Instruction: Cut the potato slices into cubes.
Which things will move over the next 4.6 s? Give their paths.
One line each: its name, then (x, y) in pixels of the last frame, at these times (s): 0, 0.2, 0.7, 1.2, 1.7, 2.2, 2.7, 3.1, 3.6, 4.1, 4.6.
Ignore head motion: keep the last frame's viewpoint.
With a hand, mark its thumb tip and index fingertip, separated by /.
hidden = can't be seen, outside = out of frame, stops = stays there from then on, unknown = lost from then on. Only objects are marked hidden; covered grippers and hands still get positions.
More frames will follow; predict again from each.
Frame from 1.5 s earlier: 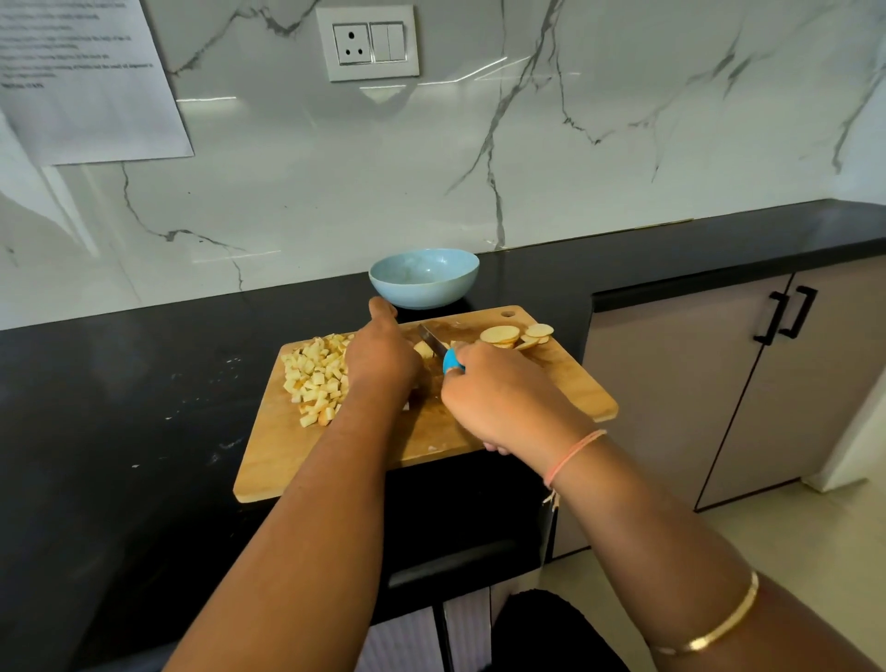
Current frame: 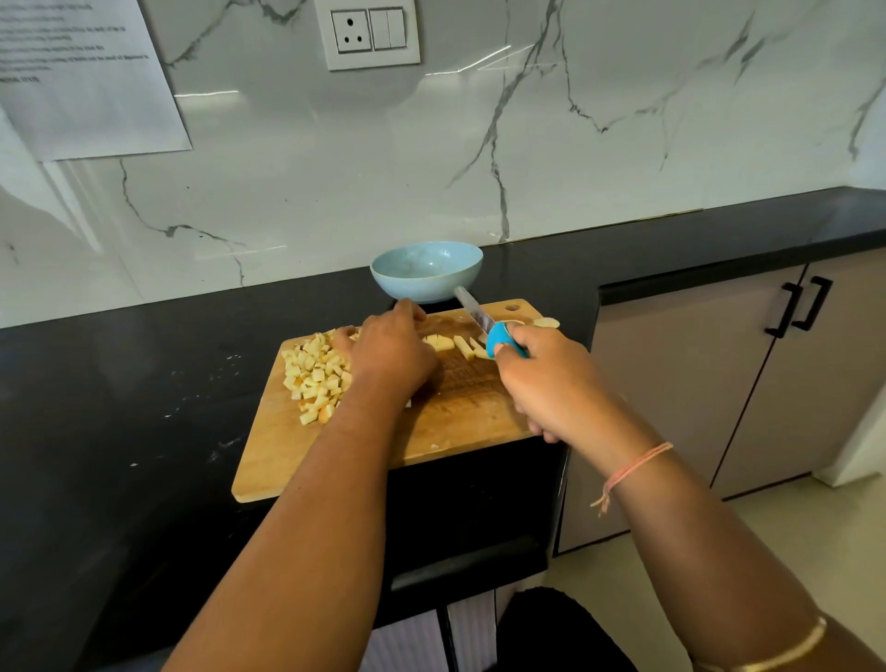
knife with blue handle: (498, 335) (488, 322) (495, 331) (495, 333) (495, 331) (497, 331) (496, 333) (480, 350) (490, 368) (472, 373) (458, 372)
potato strips: (464, 346) (464, 346) (464, 346) (464, 346) (464, 346) (464, 346) (449, 336) (439, 340) (438, 344) stops
left hand: (418, 340)/(418, 312) (420, 338)/(426, 325) (434, 336)/(441, 325) (446, 335)/(442, 321) (410, 327)/(420, 318) (418, 331)/(424, 321) (439, 331)/(424, 331) (424, 346)/(417, 340) (418, 343)/(416, 342) (417, 343)/(414, 341) (412, 360)/(411, 347)
right hand: (497, 338)/(491, 314) (488, 326)/(480, 317) (500, 333)/(483, 331) (500, 331)/(486, 335) (501, 331)/(486, 329) (501, 334)/(490, 352) (497, 335)/(485, 343) (473, 349)/(473, 317) (487, 379)/(480, 363) (471, 385)/(462, 365) (450, 384)/(448, 367)

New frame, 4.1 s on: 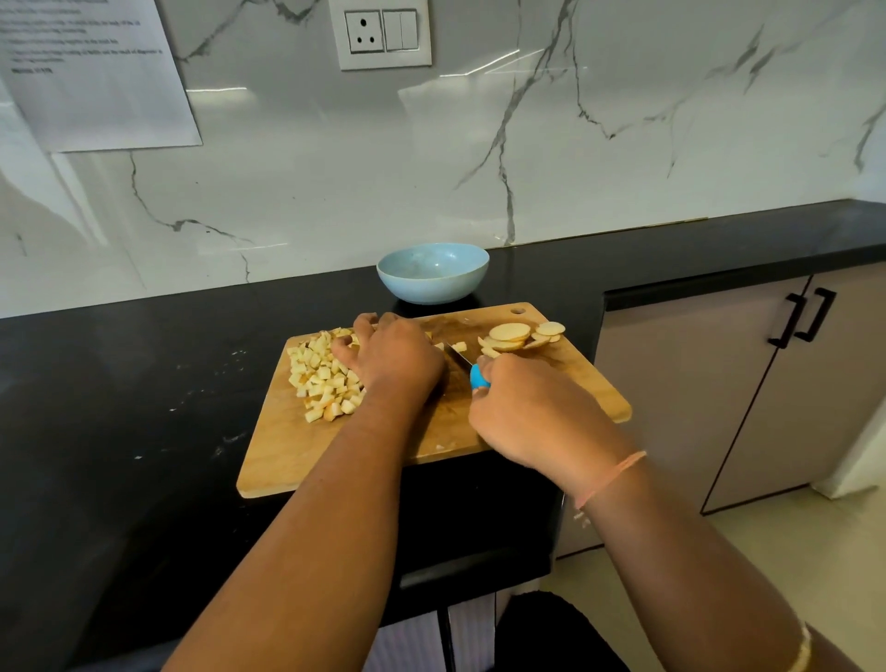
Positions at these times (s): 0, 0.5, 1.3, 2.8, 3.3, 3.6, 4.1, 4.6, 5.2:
knife with blue handle: (478, 376) (464, 374) (484, 379) (520, 345) (486, 359) (482, 360) (475, 362) (472, 355) (506, 363)
left hand: (422, 344)/(419, 342) (416, 361)/(416, 348) (411, 345)/(410, 338) (456, 327)/(442, 327) (442, 331)/(441, 343) (438, 328)/(437, 337) (420, 338)/(439, 334) (423, 335)/(427, 330) (424, 335)/(420, 318)
right hand: (476, 387)/(468, 367) (456, 386)/(454, 369) (491, 380)/(487, 376) (519, 344)/(514, 319) (480, 362)/(485, 351) (478, 370)/(479, 359) (469, 370)/(469, 363) (464, 363)/(468, 351) (502, 371)/(502, 360)

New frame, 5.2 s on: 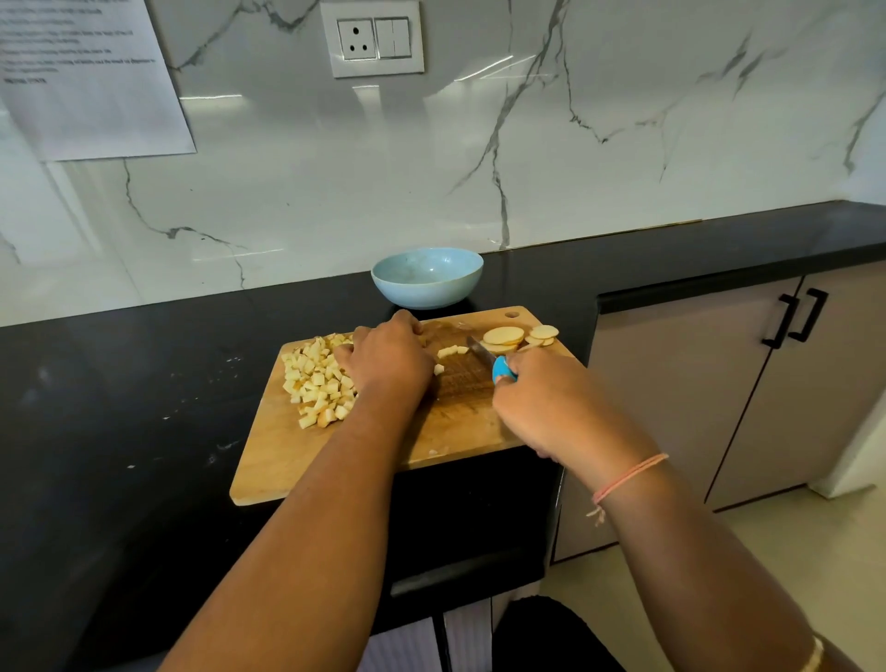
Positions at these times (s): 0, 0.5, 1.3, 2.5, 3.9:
knife with blue handle: (500, 367) (492, 359) (536, 354) (475, 371) (524, 359)
left hand: (419, 340)/(414, 323) (419, 329)/(425, 319) (466, 339)/(479, 339) (421, 338)/(426, 315) (428, 324)/(419, 327)
right hand: (495, 375)/(496, 364) (484, 364)/(485, 348) (529, 356)/(529, 347) (468, 379)/(470, 372) (520, 362)/(518, 357)

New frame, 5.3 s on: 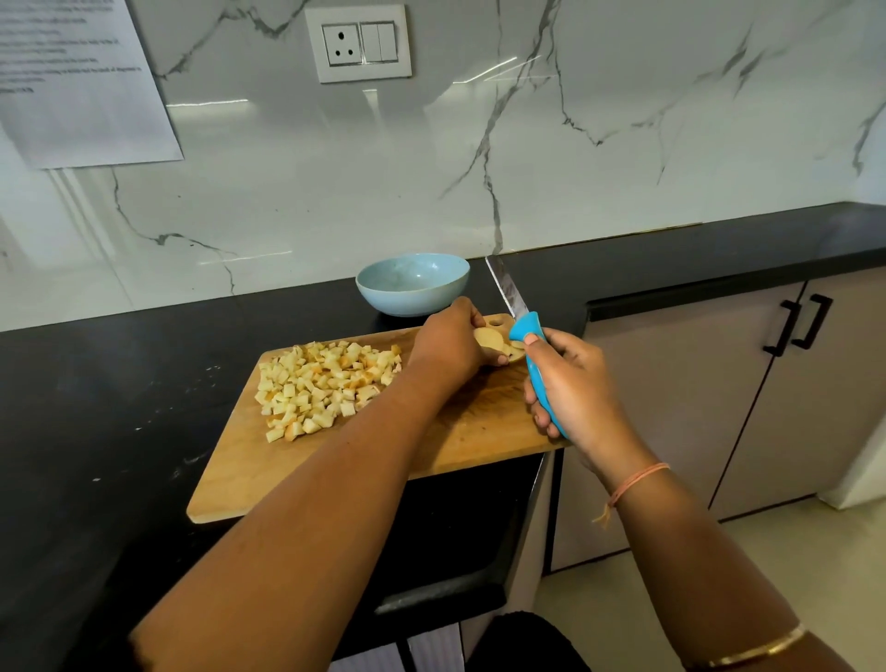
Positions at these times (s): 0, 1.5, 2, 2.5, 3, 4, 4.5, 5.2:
knife with blue handle: (526, 327) (481, 357) (464, 377) (484, 405) (465, 394) (485, 410) (506, 387) (475, 382)
round potato slice: (490, 339) (419, 374) (422, 374) (424, 375) (420, 374) (423, 375) (436, 369) (420, 365)
left hand: (506, 350)/(481, 322) (447, 373)/(424, 342) (433, 373)/(416, 342) (430, 374)/(413, 348) (422, 375)/(408, 347) (417, 370)/(405, 337) (455, 353)/(416, 331) (439, 366)/(410, 325)
right hand: (530, 329)/(518, 327) (471, 360)/(478, 340) (463, 384)/(461, 381) (486, 420)/(478, 404) (464, 409)/(460, 388) (495, 415)/(486, 404) (504, 394)/(500, 388) (470, 385)/(468, 375)

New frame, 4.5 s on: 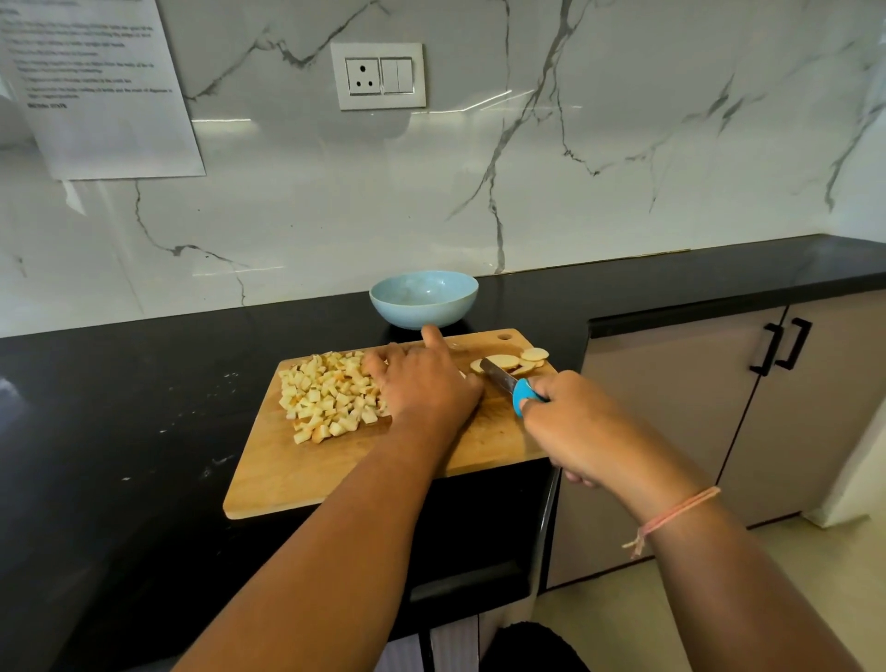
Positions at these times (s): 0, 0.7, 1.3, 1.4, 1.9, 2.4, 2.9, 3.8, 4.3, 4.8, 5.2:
knife with blue handle: (523, 394) (494, 388) (489, 410) (494, 415) (465, 388) (488, 388) (465, 403) (465, 399) (517, 350) (513, 330) (526, 326)
left hand: (470, 363)/(434, 341) (454, 375)/(426, 336) (440, 375)/(435, 371) (441, 375)/(433, 374) (432, 369)/(429, 390) (423, 370)/(423, 355) (422, 370)/(407, 347) (415, 370)/(408, 353) (451, 361)/(454, 370) (466, 359)/(464, 363) (409, 348)/(404, 348)
right hand: (523, 400)/(517, 395) (490, 391)/(485, 383) (486, 421)/(484, 377) (489, 426)/(486, 387) (461, 396)/(458, 397) (490, 396)/(482, 384) (459, 412)/(455, 407) (465, 407)/(456, 399) (519, 352)/(505, 336) (517, 335)/(504, 335) (530, 330)/(514, 330)

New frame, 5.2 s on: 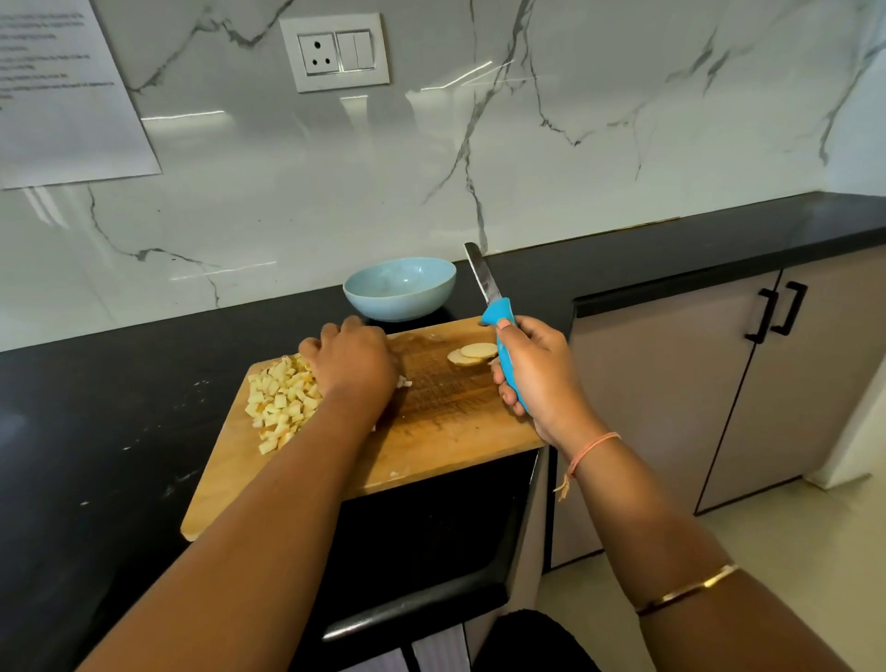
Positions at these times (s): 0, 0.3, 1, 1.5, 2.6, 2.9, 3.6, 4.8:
knife with blue handle: (498, 313) (500, 311) (499, 311) (499, 312) (484, 321) (461, 328) (457, 304) (479, 367)
round potato slice: (479, 349) (479, 349) (479, 349) (480, 345) (443, 377) (441, 376) (443, 369) (438, 362)
left hand: (383, 343)/(378, 343) (365, 322)/(374, 318) (477, 355)/(460, 359) (467, 337)/(462, 322) (412, 347)/(407, 360) (418, 373)/(419, 366) (443, 366)/(426, 355) (451, 359)/(426, 322)
right hand: (503, 317)/(487, 317) (504, 314)/(488, 316) (503, 315)/(488, 316) (502, 316)/(488, 315) (485, 323)/(475, 326) (460, 327)/(459, 333) (460, 304)/(456, 308) (471, 374)/(474, 365)

